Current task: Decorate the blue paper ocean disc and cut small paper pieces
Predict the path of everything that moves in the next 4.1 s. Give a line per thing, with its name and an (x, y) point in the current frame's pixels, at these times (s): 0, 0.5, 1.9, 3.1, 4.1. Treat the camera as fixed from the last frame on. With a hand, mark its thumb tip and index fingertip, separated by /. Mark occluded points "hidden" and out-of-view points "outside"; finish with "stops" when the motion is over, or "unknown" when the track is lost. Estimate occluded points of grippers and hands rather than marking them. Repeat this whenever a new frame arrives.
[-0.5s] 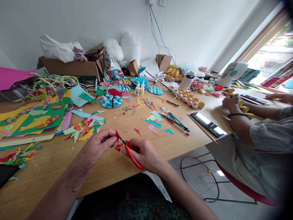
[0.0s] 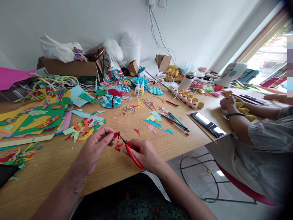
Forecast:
left hand: (115, 134)/(116, 135) (120, 137)/(120, 138) (119, 137)/(119, 137) (117, 137)/(116, 139) (121, 136)/(121, 137)

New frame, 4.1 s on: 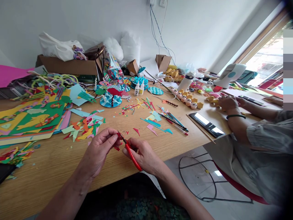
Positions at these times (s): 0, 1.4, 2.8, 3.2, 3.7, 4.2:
red-handled scissors: (129, 152) (129, 152) (122, 123) (128, 118) (125, 120) (119, 134)
small red paper piece: (119, 135) (116, 135) (119, 128) (116, 121) (119, 123) (105, 125)
left hand: (121, 135)/(120, 137) (118, 134)/(117, 135) (120, 130)/(120, 132) (117, 120)/(116, 124) (120, 124)/(119, 128) (106, 125)/(107, 127)
right hand: (123, 150)/(131, 154) (120, 151)/(132, 156) (119, 127)/(122, 126) (121, 121)/(125, 119) (120, 124)/(123, 122) (111, 133)/(121, 134)

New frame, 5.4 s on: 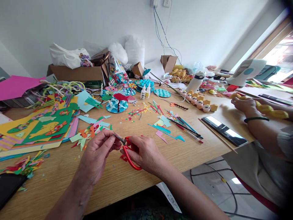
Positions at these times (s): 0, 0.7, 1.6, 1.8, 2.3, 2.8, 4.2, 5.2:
red-handled scissors: (128, 152) (129, 152) (125, 138) (124, 138) (130, 138) (127, 139) (128, 153) (128, 154)
small red paper piece: (115, 136) (116, 137) (118, 146) (119, 146) (120, 142) (120, 143) (115, 137) (115, 139)
left hand: (117, 136)/(118, 137) (116, 137)/(117, 137) (120, 145)/(118, 149) (119, 146)/(119, 150) (121, 142)/(121, 144) (122, 143)/(121, 146) (116, 138)/(117, 140) (118, 140)/(118, 141)
right hand: (123, 150)/(132, 152) (124, 152)/(134, 153) (119, 144)/(122, 142) (118, 144)/(122, 142) (118, 144)/(125, 139) (121, 143)/(125, 140) (120, 151)/(130, 153) (120, 153)/(132, 155)

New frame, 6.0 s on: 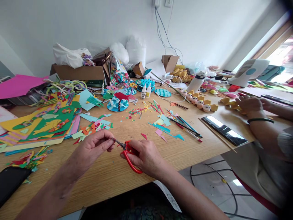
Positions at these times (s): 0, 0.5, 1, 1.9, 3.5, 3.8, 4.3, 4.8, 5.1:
red-handled scissors: (129, 153) (129, 156) (129, 157) (136, 146) (158, 125) (159, 125) (149, 129) (145, 132) (140, 136)
small red paper piece: (114, 140) (112, 143) (109, 135) (130, 115) hidden hidden hidden hidden hidden
red paper triangle: (144, 136) (144, 136) (144, 136) (144, 136) (145, 137) (146, 137) (138, 131) (131, 137) (130, 139)
left hand: (114, 140)/(116, 143) (113, 144)/(112, 150) (111, 135)/(108, 138) (130, 115)/(128, 117) (144, 133)/(145, 135) (143, 133)/(144, 136) (137, 133)/(136, 130) (132, 139)/(133, 138) (132, 140)/(132, 141)
right hand: (121, 154)/(130, 155) (122, 158)/(132, 158) (128, 156)/(134, 155) (135, 148)/(139, 146) (153, 123)/(152, 128) (153, 123)/(151, 127) (139, 136)/(142, 131) (133, 133)/(139, 133) (132, 137)/(136, 135)

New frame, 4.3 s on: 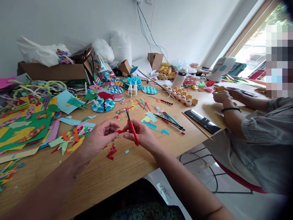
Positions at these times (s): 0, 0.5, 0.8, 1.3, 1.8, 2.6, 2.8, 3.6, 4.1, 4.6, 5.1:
red-handled scissors: (132, 128) (128, 131) (124, 135) (125, 151) (121, 152) (122, 155) (121, 155) (121, 157) stops
red paper triangle: (121, 131) (114, 139) (114, 140) (104, 132) (110, 135) (109, 140) (107, 140) (104, 142) (101, 144) (100, 141) (103, 143)
left hand: (121, 133)/(120, 130) (115, 140)/(117, 139) (115, 142)/(115, 142) (104, 137)/(104, 137) (108, 139)/(109, 138) (108, 141)/(109, 142) (107, 142)/(108, 143) (106, 144)/(107, 145) (108, 145)/(108, 147) (104, 145)/(105, 147) (107, 147)/(109, 149)
right hand: (121, 137)/(126, 131) (116, 134)/(123, 133) (116, 138)/(120, 136) (118, 149)/(126, 151) (111, 152)/(124, 153) (113, 155)/(127, 156) (113, 156)/(127, 157) (112, 158)/(125, 158) (112, 159)/(127, 160) (112, 159)/(127, 162) (112, 163)/(123, 161)

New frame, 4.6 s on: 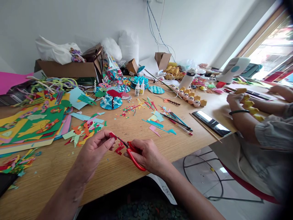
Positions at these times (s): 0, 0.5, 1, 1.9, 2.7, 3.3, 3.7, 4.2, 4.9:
red paper triangle: (112, 136) (115, 138) (116, 141) (116, 139) (116, 139) (115, 140) (114, 140) (114, 139) (114, 142)
left hand: (116, 139)/(116, 141) (119, 142)/(120, 144) (119, 145)/(121, 149) (114, 140)/(115, 143) (116, 141)/(117, 142) (115, 141)/(116, 142) (114, 141)/(114, 142) (115, 141)/(116, 141) (115, 142)/(115, 146)

